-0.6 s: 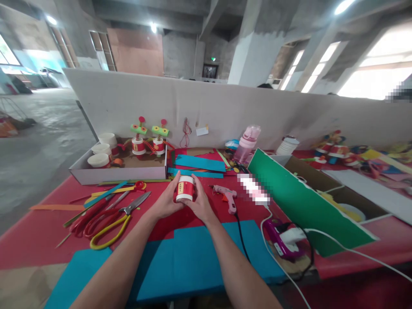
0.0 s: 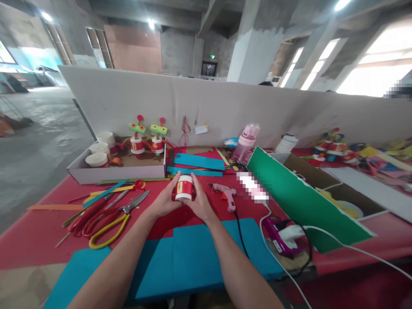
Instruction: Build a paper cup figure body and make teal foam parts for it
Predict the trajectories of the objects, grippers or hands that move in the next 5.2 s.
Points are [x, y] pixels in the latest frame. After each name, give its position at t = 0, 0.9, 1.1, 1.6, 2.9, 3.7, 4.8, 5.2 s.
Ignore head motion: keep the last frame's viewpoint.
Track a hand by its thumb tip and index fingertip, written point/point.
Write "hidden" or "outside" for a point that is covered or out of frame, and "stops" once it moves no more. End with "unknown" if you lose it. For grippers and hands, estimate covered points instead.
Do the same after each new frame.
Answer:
red and white paper cup: [185, 188] [172, 182] [173, 182] [186, 193] [191, 203] stops
left hand: [185, 201]/[180, 172] [171, 192]/[171, 172] [171, 191]/[171, 174] [185, 205]/[183, 182] [187, 214]/[190, 190] [189, 214]/[189, 187] [189, 213]/[192, 189] [189, 214]/[192, 190]
right hand: [179, 197]/[192, 172] [217, 186]/[216, 179] [227, 189]/[224, 188] [196, 185]/[193, 182] [189, 189]/[190, 191] [191, 189]/[191, 190] [199, 184]/[193, 188] [198, 185]/[193, 189]

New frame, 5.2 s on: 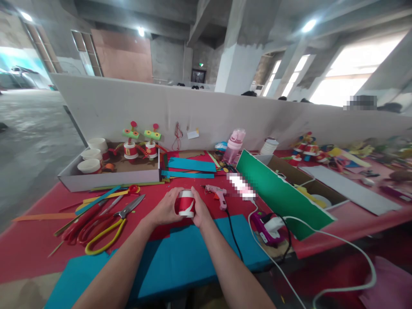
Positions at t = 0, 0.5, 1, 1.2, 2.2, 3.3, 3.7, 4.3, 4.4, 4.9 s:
red and white paper cup: [186, 203] [180, 198] stops
pink hot glue gun: [218, 192] [218, 192] [220, 184] [221, 181] [198, 185] [200, 185] [202, 185] stops
left hand: [185, 214]/[187, 191] [180, 207]/[177, 185] [178, 208]/[177, 185] [177, 209]/[177, 184] [174, 208]/[178, 185] [176, 207]/[177, 185] stops
right hand: [192, 187]/[188, 191] [222, 191]/[224, 194] unknown

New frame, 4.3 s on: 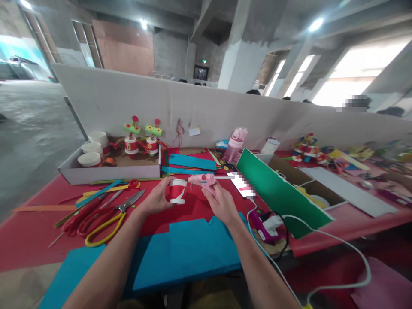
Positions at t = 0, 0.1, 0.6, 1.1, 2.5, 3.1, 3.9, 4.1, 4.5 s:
red and white paper cup: [178, 191] [177, 191] [178, 192] [177, 190] [170, 186] [169, 184] [164, 175] stops
left hand: [176, 202]/[177, 179] [176, 202]/[177, 179] [177, 201]/[177, 179] [176, 201]/[177, 178] [163, 192]/[168, 177] [163, 188]/[169, 175] [158, 176]/[164, 170] stops
right hand: [205, 188]/[204, 182] [205, 188]/[204, 181] [205, 187]/[205, 181] [207, 186]/[206, 182] [209, 186]/[207, 183] [208, 188]/[206, 181] [199, 194]/[198, 187] [196, 193]/[196, 186] [194, 187]/[195, 181]

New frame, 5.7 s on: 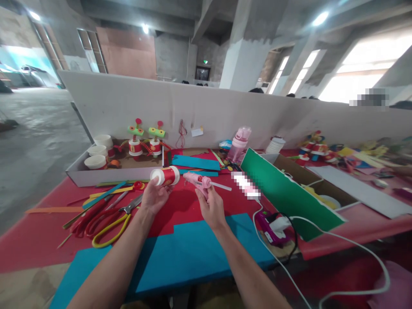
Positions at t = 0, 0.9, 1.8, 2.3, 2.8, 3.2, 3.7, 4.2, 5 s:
pink hot glue gun: [199, 181] [199, 182] [197, 185] [194, 194] [181, 199] [185, 195] [185, 193] stops
right hand: [198, 189]/[199, 182] [198, 191]/[198, 184] [196, 194]/[196, 188] [191, 201]/[192, 198] [187, 207]/[183, 198] [189, 201]/[187, 196] [188, 200]/[187, 195] stops

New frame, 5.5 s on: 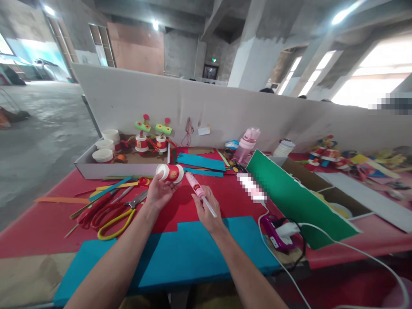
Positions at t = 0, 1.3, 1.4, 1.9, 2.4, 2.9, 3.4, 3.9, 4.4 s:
red and white paper cup: [171, 173] [170, 173] [170, 173] [169, 172] [168, 172] [168, 173] [183, 183] [188, 192] [193, 187]
pink hot glue gun: [196, 187] [192, 192] [192, 192] [189, 196] [189, 196] [218, 190] [221, 193] stops
left hand: [164, 173]/[172, 170] [163, 173]/[171, 171] [163, 173]/[170, 171] [162, 173]/[170, 173] [162, 172]/[169, 173] [162, 172]/[168, 170] [184, 193]/[178, 168] [187, 205]/[187, 174] [190, 196]/[186, 170]
right hand: [195, 194]/[195, 192] [193, 199]/[193, 197] [193, 200]/[192, 197] [190, 202]/[190, 199] [190, 203]/[189, 200] [218, 189]/[220, 200] [206, 191]/[213, 174] [192, 203]/[183, 171] [190, 196]/[215, 171]

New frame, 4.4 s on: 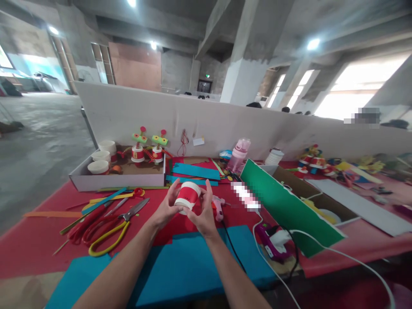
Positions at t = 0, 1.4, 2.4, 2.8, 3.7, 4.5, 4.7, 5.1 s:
red and white paper cup: [188, 197] [180, 202] stops
pink hot glue gun: [218, 206] [218, 197] [207, 191] [203, 191] [203, 193] [205, 194] [206, 194] [209, 194]
left hand: [185, 207]/[181, 180] [180, 212]/[172, 175] [180, 216]/[176, 177] [180, 216]/[176, 178] [179, 215]/[176, 178] [179, 214]/[176, 177] stops
right hand: [185, 206]/[208, 181] [223, 205]/[224, 204] [207, 197]/[205, 200] [204, 197]/[201, 199] [205, 199]/[203, 202] [206, 200]/[204, 201] [206, 200]/[205, 201] [208, 200]/[207, 203]

